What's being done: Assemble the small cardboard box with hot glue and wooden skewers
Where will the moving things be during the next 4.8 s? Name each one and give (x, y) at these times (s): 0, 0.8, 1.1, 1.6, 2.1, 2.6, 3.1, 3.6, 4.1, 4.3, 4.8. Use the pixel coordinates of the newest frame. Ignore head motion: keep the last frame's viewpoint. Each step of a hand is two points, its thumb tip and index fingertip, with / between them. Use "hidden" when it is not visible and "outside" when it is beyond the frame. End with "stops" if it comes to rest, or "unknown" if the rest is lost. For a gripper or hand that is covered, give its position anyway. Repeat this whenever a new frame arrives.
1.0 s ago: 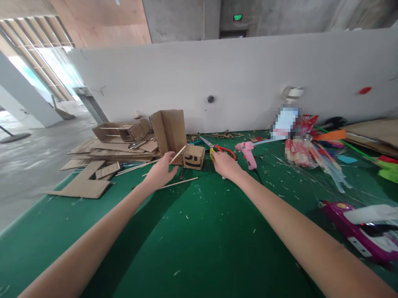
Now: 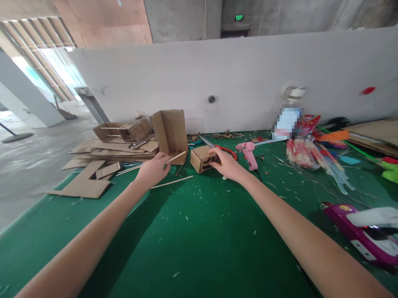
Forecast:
short wooden stick: (173, 158) (175, 163) (172, 164) (173, 157) (182, 161) (178, 159) (176, 146) (178, 149) (193, 165) (195, 166) (193, 169)
folded cardboard corner piece: (170, 135) (168, 134) (168, 134) (170, 135) (167, 125) stops
slim craft knife: hidden hidden (190, 144) (202, 133) (217, 159) (220, 182) (219, 180) (215, 178) (213, 182) (213, 179) (207, 155)
left hand: (170, 163)/(171, 161) (165, 164)/(166, 165) (160, 166)/(166, 164) (170, 166)/(171, 155) (185, 154)/(186, 153) (180, 157)/(175, 136) (177, 140)/(177, 139) (179, 142)/(179, 140) (196, 160)/(195, 141) (198, 159)/(199, 144) (194, 140)/(195, 148)
right hand: (211, 163)/(208, 155) (198, 137)/(193, 139) (187, 146)/(187, 144) (203, 133)/(200, 133) (214, 159)/(209, 165) (220, 188)/(211, 184) (224, 191)/(210, 178) (221, 186)/(209, 173) (217, 184)/(225, 185) (218, 180)/(229, 183) (213, 155)/(219, 156)

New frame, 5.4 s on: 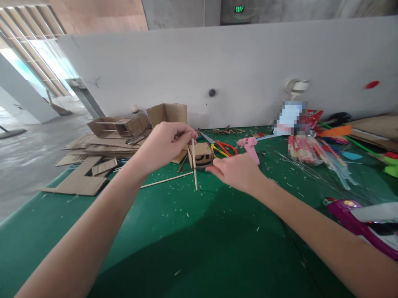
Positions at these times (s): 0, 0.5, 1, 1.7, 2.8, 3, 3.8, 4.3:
slim craft knife: (205, 168) (205, 152) (205, 172) (204, 168) (203, 174) (204, 159) (202, 183) (207, 167)
right hand: (208, 167)/(221, 168) (211, 158)/(223, 161) (208, 169)/(222, 171) (208, 168)/(221, 171) (207, 171)/(222, 175) (208, 166)/(221, 169) (206, 180)/(218, 184) (214, 170)/(218, 174)

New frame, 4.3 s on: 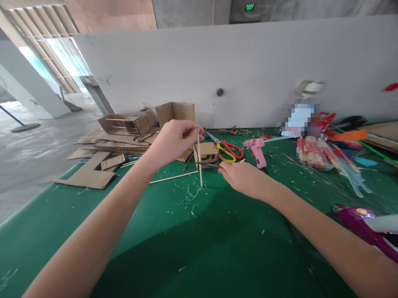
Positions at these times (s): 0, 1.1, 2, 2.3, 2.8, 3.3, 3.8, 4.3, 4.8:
slim craft knife: (213, 166) (208, 151) (207, 156) (205, 169) (206, 158) (206, 171) (208, 168) (207, 168) (207, 164)
right hand: (220, 170)/(223, 173) (231, 162)/(207, 152) (230, 164)/(207, 154) (228, 175)/(203, 165) (228, 171)/(205, 159) (228, 180)/(205, 168) (231, 179)/(207, 167) (228, 176)/(204, 165) (229, 176)/(206, 162)

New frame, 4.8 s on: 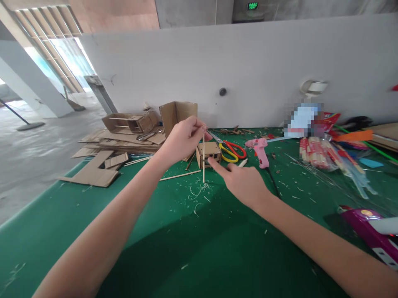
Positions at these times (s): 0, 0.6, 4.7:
short wooden stick: (204, 156) (186, 156) (226, 161)
slim craft knife: (211, 163) (245, 140) (235, 147)
left hand: (207, 128)/(207, 134) (207, 128)/(208, 132) (213, 133)/(217, 133)
right hand: (233, 175)/(209, 161) (238, 149)/(235, 154) (225, 155)/(221, 157)

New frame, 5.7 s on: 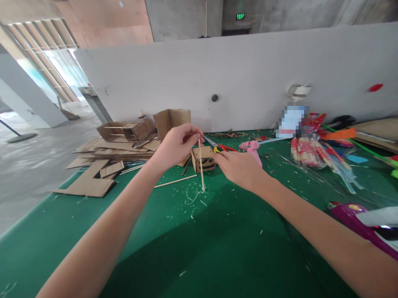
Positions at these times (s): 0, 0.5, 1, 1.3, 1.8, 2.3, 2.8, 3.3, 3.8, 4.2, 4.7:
slim craft knife: (213, 156) (205, 153) (208, 167) (209, 157) (206, 180) (209, 163) (208, 167) (208, 165) (208, 183) (207, 186) (207, 187)
right hand: (221, 161)/(214, 159) (209, 153)/(214, 155) (209, 169)/(216, 171) (212, 161)/(216, 161) (208, 175)/(215, 179) (211, 165)/(218, 167) (211, 165)/(217, 166) (210, 169)/(216, 170) (210, 180)/(218, 183) stops

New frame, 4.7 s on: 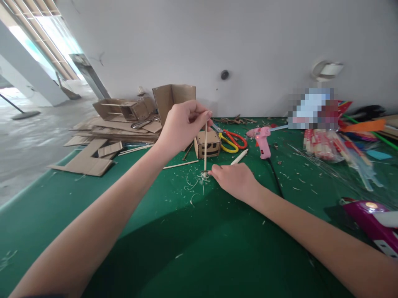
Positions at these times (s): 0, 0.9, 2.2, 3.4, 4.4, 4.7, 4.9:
slim craft knife: (209, 172) (212, 149) (210, 157) (208, 170) (210, 149) (212, 149) (206, 172)
right hand: (211, 167)/(220, 171) (214, 154)/(221, 157) (212, 160)/(221, 164) (211, 167)/(220, 172) (213, 154)/(220, 156) (213, 155)/(221, 156) (209, 169)/(219, 173)

